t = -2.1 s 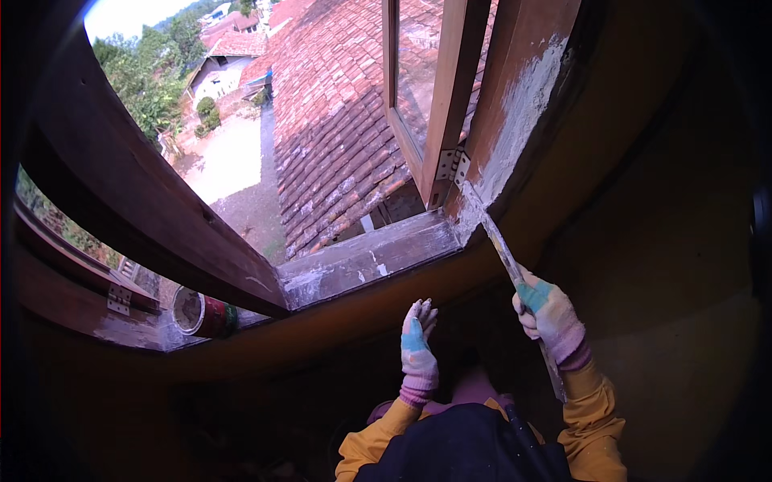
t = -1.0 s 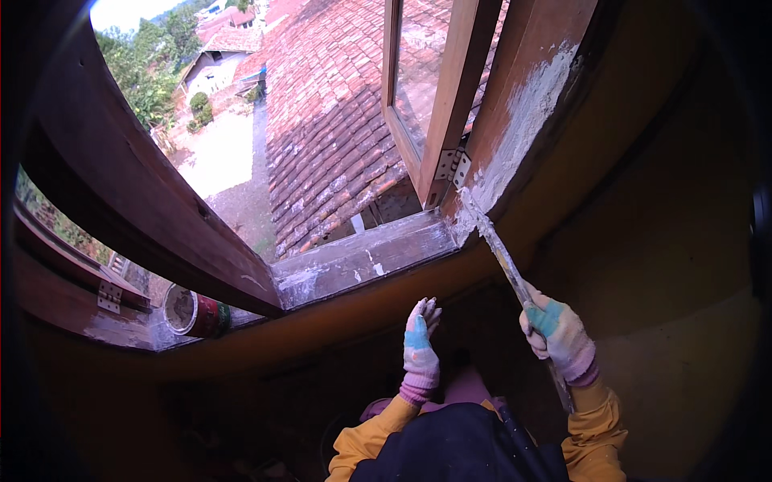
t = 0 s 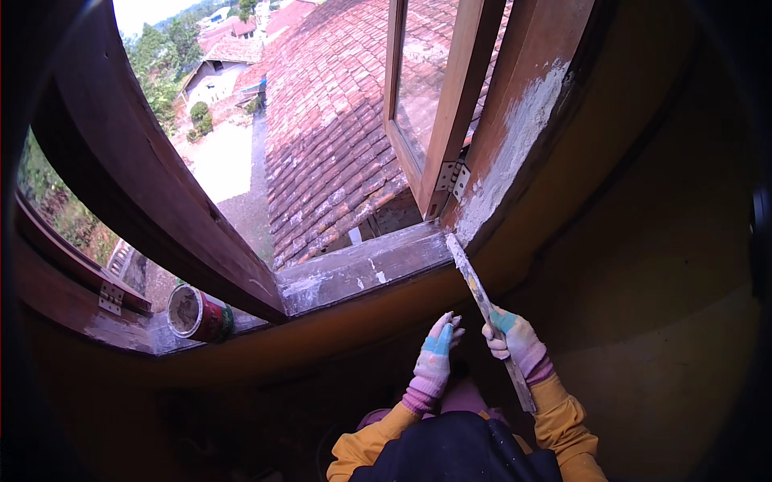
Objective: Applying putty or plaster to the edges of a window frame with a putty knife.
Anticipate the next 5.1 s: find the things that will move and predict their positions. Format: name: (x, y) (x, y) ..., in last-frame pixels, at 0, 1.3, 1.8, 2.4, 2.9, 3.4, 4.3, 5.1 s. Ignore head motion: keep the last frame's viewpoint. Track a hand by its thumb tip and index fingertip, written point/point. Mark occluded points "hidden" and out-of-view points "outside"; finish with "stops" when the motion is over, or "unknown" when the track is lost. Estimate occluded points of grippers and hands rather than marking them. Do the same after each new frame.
long flat putty-smeared spreading stick: (493, 321) (502, 315) (485, 305) (494, 263) (494, 257) (501, 257) (516, 262) (500, 264)
left hand: (445, 327)/(449, 313) (494, 333)/(498, 309) (470, 328)/(465, 306) (466, 318)/(458, 304) (474, 321)/(462, 309) (485, 317)/(473, 306) unknown
right hand: (494, 310)/(482, 309) (512, 317)/(495, 305) (490, 309)/(478, 300) (504, 266)/(497, 263) (504, 260)/(498, 254) (511, 259)/(505, 254) (521, 261)/(517, 265) (502, 264)/(503, 275)

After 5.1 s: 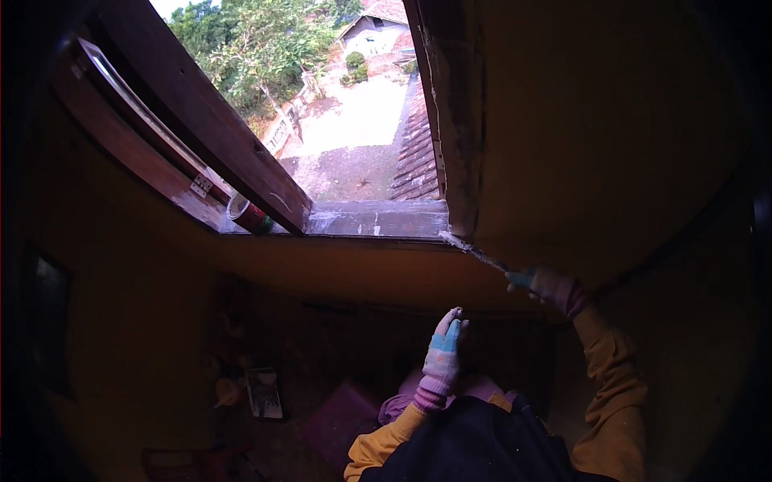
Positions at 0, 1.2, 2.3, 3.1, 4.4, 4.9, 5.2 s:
long flat putty-smeared spreading stick: (511, 275) (466, 328) (461, 314) (466, 304) (449, 288) (437, 278) (436, 259)
right hand: (509, 275)/(514, 289) (464, 323)/(455, 317) (454, 311)/(462, 299) (456, 311)/(469, 294) (436, 314)/(455, 295) (419, 301)/(452, 273) (421, 277)/(450, 246)

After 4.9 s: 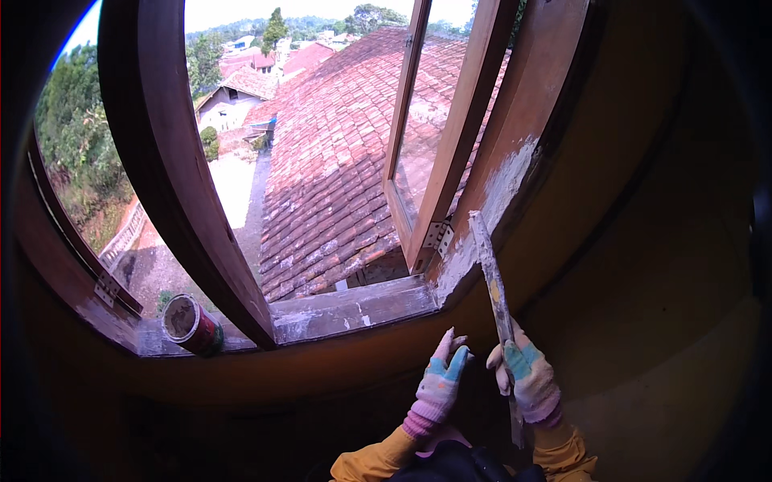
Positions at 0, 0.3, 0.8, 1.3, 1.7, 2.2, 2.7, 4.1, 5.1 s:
long flat putty-smeared spreading stick: (504, 325) (509, 311) (485, 343) (454, 364) (464, 357) (494, 332) (486, 332) (503, 283) (462, 348)
left hand: (465, 352)/(454, 331) (458, 359)/(452, 336) (477, 351)/(468, 325) (453, 356)/(437, 340) (464, 340)/(451, 320) (500, 336)/(483, 304) (476, 340)/(462, 331) (477, 346)/(462, 340) (461, 327)/(450, 315)
right hand: (511, 344)/(503, 319) (518, 323)/(504, 300) (486, 344)/(474, 329) (453, 372)/(448, 352) (459, 383)/(460, 349) (501, 354)/(496, 335) (500, 339)/(492, 331) (516, 277)/(513, 271) (462, 347)/(452, 336)

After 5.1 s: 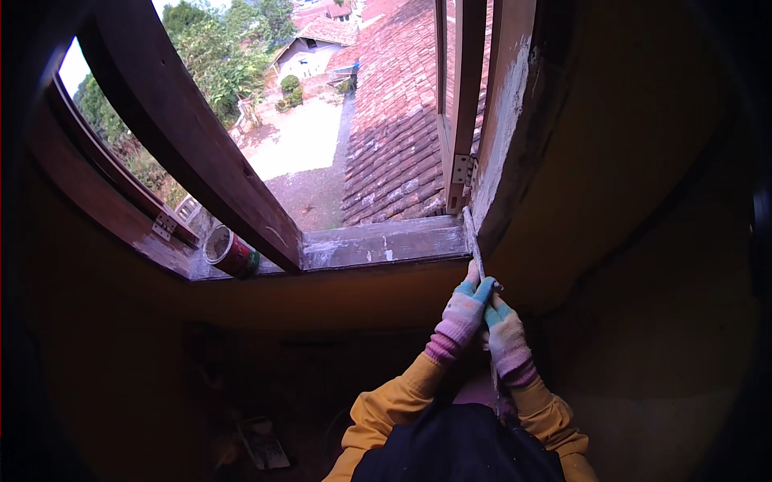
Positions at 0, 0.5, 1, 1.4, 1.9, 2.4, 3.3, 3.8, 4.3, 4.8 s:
long flat putty-smeared spreading stick: (487, 306) (502, 302) (514, 294) (505, 314) (491, 322) (488, 328) (509, 320) (545, 293) (542, 272) (539, 251)
left hand: (491, 281)/(485, 266) (504, 274)/(493, 253) (521, 276)/(501, 241) (513, 298)/(493, 273) (498, 302)/(487, 290) (496, 313)/(477, 291) (516, 320)/(495, 288) (518, 325)/(506, 300) (512, 321)/(502, 306) (508, 331)/(498, 324)
right hand: (485, 304)/(480, 290) (500, 302)/(491, 287) (513, 298)/(505, 278) (503, 320)/(496, 305) (493, 319)/(483, 313) (487, 331)/(481, 318) (507, 340)/(509, 319) (551, 300)/(552, 297) (547, 281)/(551, 274) (545, 258)/(553, 251)

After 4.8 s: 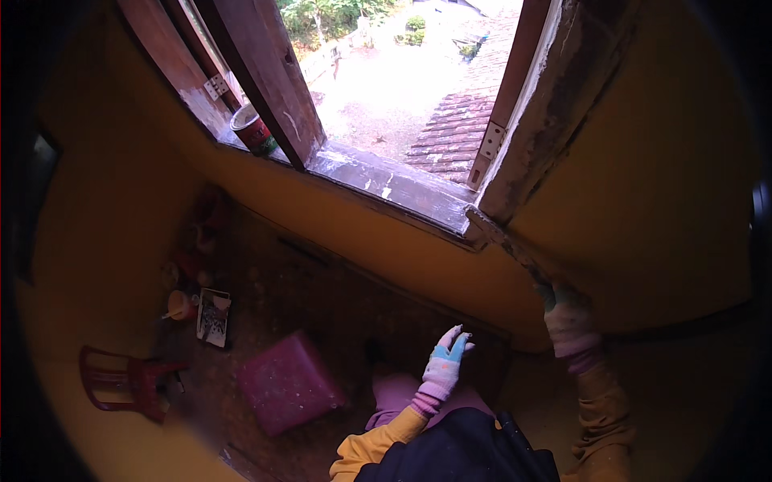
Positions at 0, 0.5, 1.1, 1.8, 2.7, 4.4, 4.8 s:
long flat putty-smeared spreading stick: (538, 278) (534, 294) (532, 291) (460, 304) (453, 295) (463, 302) (465, 301)
left hand: (463, 340)/(461, 327) (470, 340)/(470, 329) (465, 342)/(464, 330) (430, 299)/(438, 291) unknown
right hand: (539, 290)/(553, 288) (533, 299)/(545, 300) (531, 295)/(540, 292) (452, 291)/(469, 269) (449, 295)/(464, 286) (460, 306)/(466, 304) (464, 301)/(467, 302)

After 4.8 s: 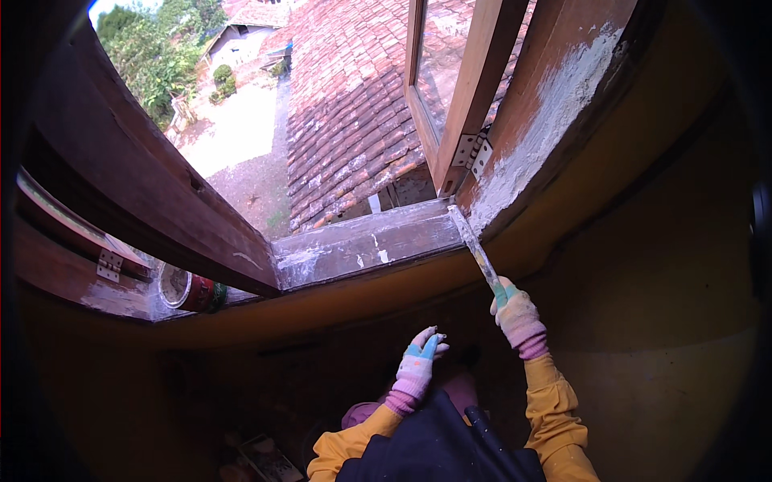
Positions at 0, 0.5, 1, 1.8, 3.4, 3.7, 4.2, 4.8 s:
long flat putty-smeared spreading stick: (496, 287) (493, 290) (503, 300) (504, 233) (516, 281) (506, 286) (485, 281) (487, 284)
right hand: (498, 287)/(496, 285) (491, 293)/(491, 294) (505, 303)/(502, 293) (511, 237)/(509, 232) (518, 286)/(502, 269) (504, 290)/(496, 265) (486, 285)/(477, 271) (487, 288)/(481, 273)

